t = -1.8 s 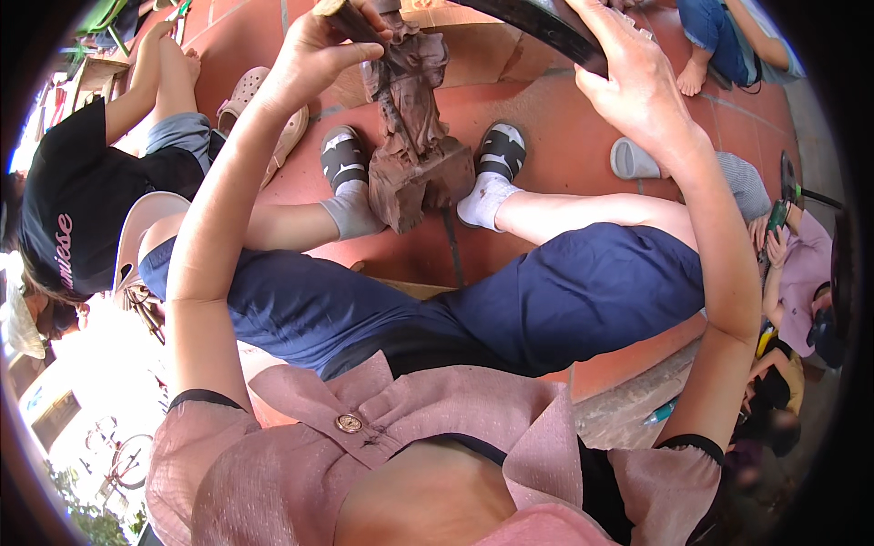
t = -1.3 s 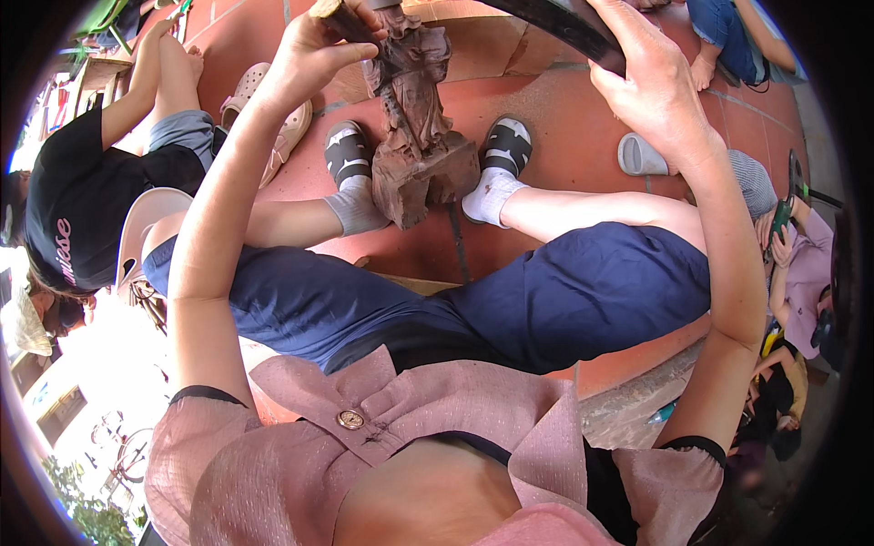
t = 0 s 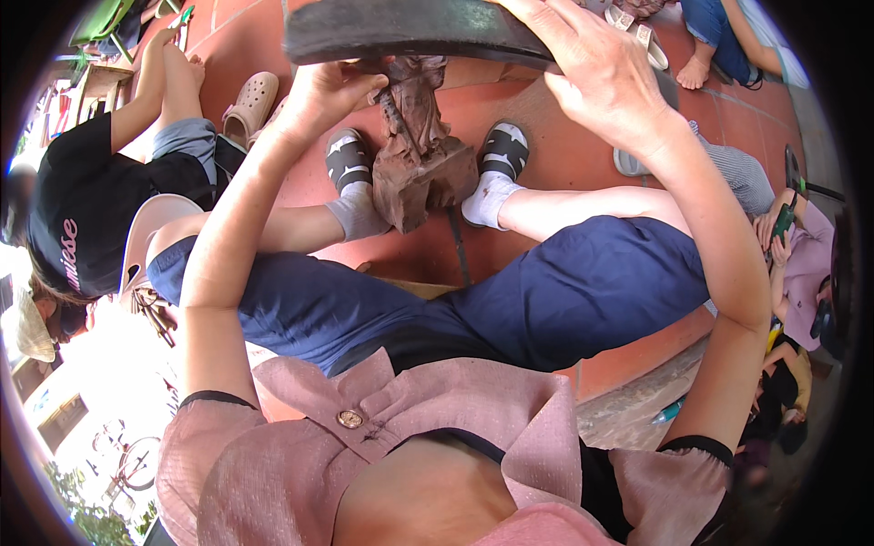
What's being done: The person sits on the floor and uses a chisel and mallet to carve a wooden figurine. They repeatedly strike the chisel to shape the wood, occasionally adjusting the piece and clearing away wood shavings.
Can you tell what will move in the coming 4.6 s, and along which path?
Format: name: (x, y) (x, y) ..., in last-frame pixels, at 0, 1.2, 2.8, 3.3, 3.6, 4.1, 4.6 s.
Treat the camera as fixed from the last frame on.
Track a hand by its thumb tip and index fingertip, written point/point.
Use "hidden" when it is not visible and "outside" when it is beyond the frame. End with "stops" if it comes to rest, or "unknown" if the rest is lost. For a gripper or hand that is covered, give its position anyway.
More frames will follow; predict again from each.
dark wooden bar mallet: (478, 30) (569, 43) (532, 21) (525, 20) (545, 21) (503, 19) (532, 20)
wood-handled chisel: (358, 67) (357, 40) (353, 29) (367, 45) (369, 44) (366, 49) (365, 33)
left hand: (380, 81)/(382, 53) (379, 67)/(371, 35) (369, 51)/(371, 29) (384, 67)/(384, 41) (385, 70)/(390, 44) (382, 72)/(383, 48) (376, 58)/(377, 34)
right hand: (557, 56)/outside (595, 62)/outside (599, 70)/(573, 10) (600, 69)/(567, 13) (589, 59)/(576, 5) (578, 65)/(552, 8) (574, 58)/outside

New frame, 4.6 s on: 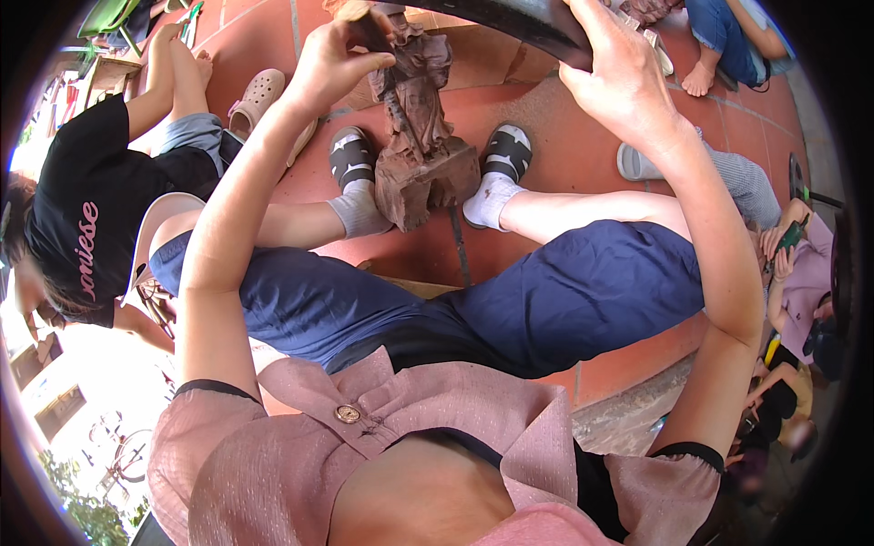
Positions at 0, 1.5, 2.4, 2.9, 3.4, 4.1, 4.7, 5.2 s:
dark wooden bar mallet: (533, 20) (540, 24) (545, 40) (592, 47) (609, 51) (628, 51) (586, 34) (587, 37)
wood-handled chisel: (370, 33) (390, 34) (414, 42) (411, 22) (414, 19) (437, 12) (432, 9) (412, 2)
left hand: (381, 57)/(382, 33) (405, 58)/(404, 31) (420, 60)/(423, 30) (416, 51)/(412, 33) (415, 49)/(409, 30) (432, 46)/(426, 22) (429, 41)/(422, 17) (432, 27)/outside
right hand: (575, 58)/(550, 0) (607, 78)/(579, 20) (603, 83)/(579, 26) (622, 97)/(618, 37) (625, 88)/(626, 31) (614, 76)/(633, 25) (603, 69)/(590, 4) (610, 76)/(600, 10)

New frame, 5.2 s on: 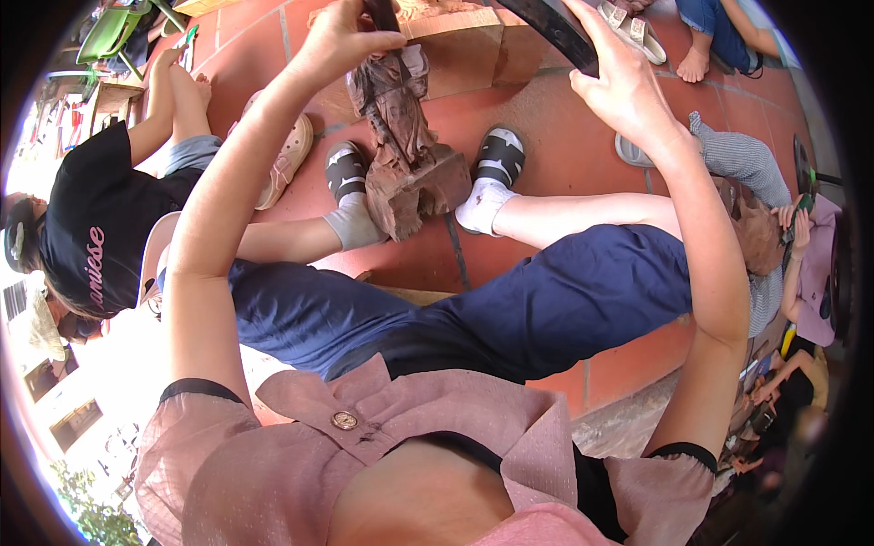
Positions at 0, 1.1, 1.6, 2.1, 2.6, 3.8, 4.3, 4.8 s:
dark wooden bar mallet: (557, 30) (570, 40) (589, 31) (557, 26) (538, 29) (559, 37) (536, 29) (545, 35)
wood-handled chisel: (384, 16) (393, 18) (401, 17) (410, 16) (419, 20) (417, 29) (412, 24) (378, 24)
left hand: (406, 39)/(395, 8) (399, 40)/(387, 20) (405, 37)/(396, 15) (411, 43)/(403, 18) (415, 46)/(414, 20) (411, 58)/(410, 35) (407, 53)/(410, 27) (387, 53)/(388, 26)
right hand: (586, 68)/(566, 0) (593, 69)/outside (586, 50)/outside (564, 53)/outside (579, 73)/outside (578, 64)/(576, 7) (571, 76)/(549, 7) (580, 72)/(558, 2)

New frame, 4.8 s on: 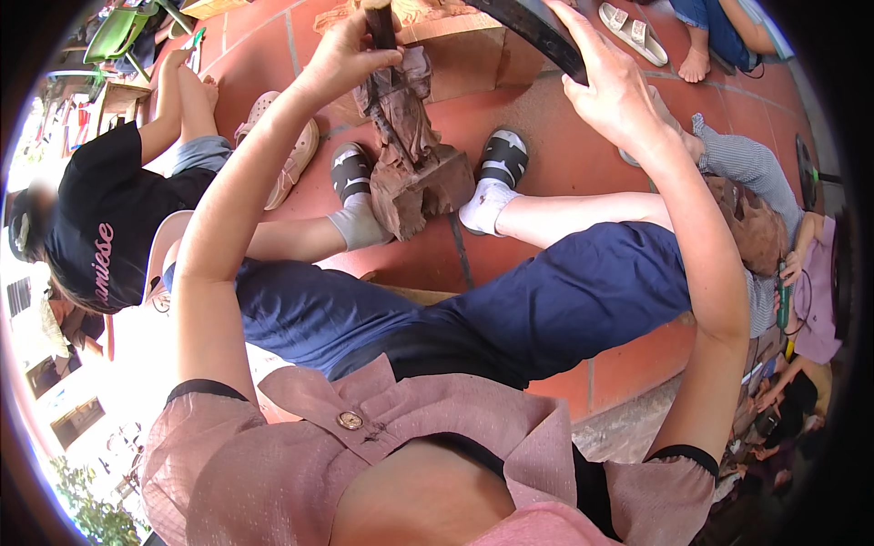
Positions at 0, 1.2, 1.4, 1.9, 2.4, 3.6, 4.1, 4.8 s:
dark wooden bar mallet: (544, 34) (502, 37) (520, 36) (519, 34) (540, 31) (484, 38) (520, 67) (530, 166)
wood-handled chisel: (381, 27) (382, 48) (357, 40) (367, 47) (374, 55) (387, 57) (370, 107) (446, 184)
left hand: (390, 55)/(391, 29) (392, 66)/(395, 39) (370, 65)/(373, 42) (382, 72)/(387, 45) (389, 81)/(393, 56) (396, 79)/(399, 52) (393, 123)/(390, 94) (462, 182)/(472, 170)
right hand: (579, 70)/(555, 2) (564, 77)/(517, 4) (568, 80)/outside (570, 72)/outside (561, 64)/outside (553, 78)/(497, 9) (571, 86)/(556, 46) (561, 141)/(552, 127)

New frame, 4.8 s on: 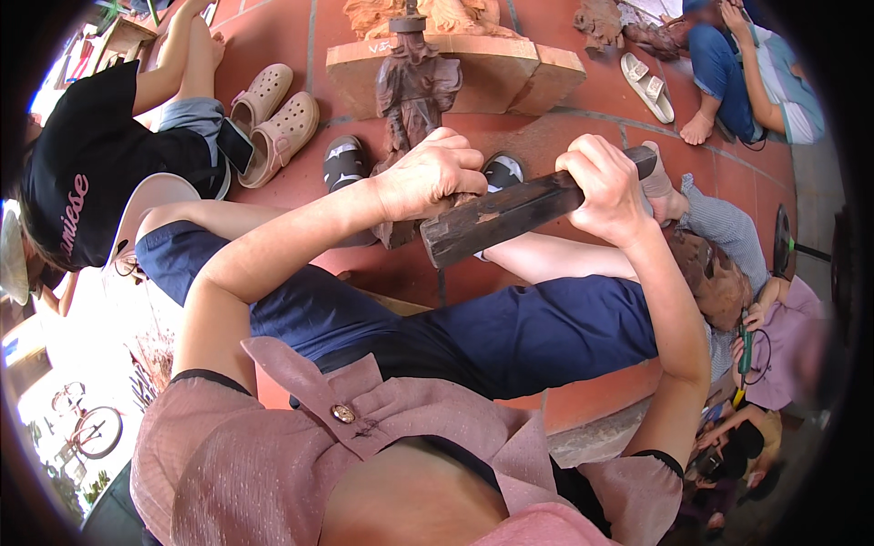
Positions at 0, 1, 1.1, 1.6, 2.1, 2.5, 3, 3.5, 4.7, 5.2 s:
dark wooden bar mallet: (535, 203) (546, 187) (549, 184) (675, 156) (538, 273) (520, 266) (572, 223) hidden hidden (627, 131)
wood-handled chisel: (448, 202) hidden hidden hidden (463, 224) (522, 217) (389, 44) (382, 25) (425, 37) (418, 36)
dark carved wooden figurine: (414, 126) (414, 126) (414, 126) (419, 131) (415, 144) stops
left hand: (464, 203)/(477, 194) (458, 205)/(455, 189) (458, 210)/(457, 198) (394, 156)/(411, 96) (458, 230)/(474, 210) (521, 232)/(527, 208) (383, 22)/(379, 15) (397, 40)/(396, 28) (433, 68)/(432, 42) (429, 62)/(430, 39)
right hand: (569, 185)/(566, 172) (575, 176)/(568, 167) (581, 170)/(576, 160) (649, 152)/(664, 94) (541, 258)/(532, 238) (520, 251)/(513, 250) (547, 253)/(550, 202) (618, 57)/outside (558, 56)/outside (567, 48)/(578, 20)

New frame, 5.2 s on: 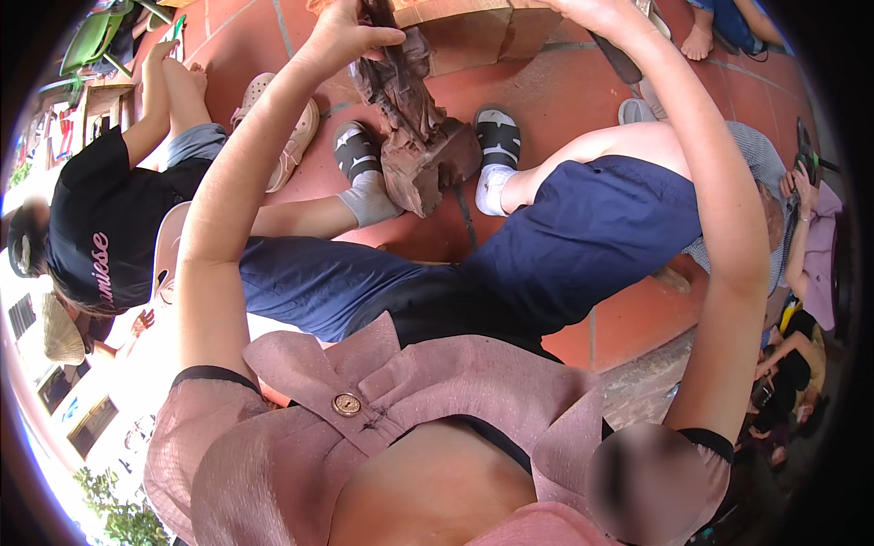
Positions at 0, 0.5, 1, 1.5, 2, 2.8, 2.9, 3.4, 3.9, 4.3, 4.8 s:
dark wooden bar mallet: (615, 55) (536, 5) (517, 3) outside (602, 50) outside outside (610, 48) (571, 16) outside outside
wood-handled chisel: (378, 14) (385, 25) (380, 27) (358, 14) (348, 21) (367, 21) (365, 21) (349, 18) (365, 24) (366, 15) (379, 8)
left hand: (397, 35)/(392, 13) (402, 48)/(393, 20) (398, 50)/(389, 20) (387, 33)/(372, 6) (371, 39)/(364, 13) (384, 36)/(380, 13) (390, 38)/(383, 13) (368, 28)/(364, 8) (375, 31)/(372, 11) (383, 31)/(376, 6) (390, 30)/(383, 4)
right hand: outside (534, 9)/outside (539, 26)/outside (524, 7)/outside outside outside outside outside outside outside outside

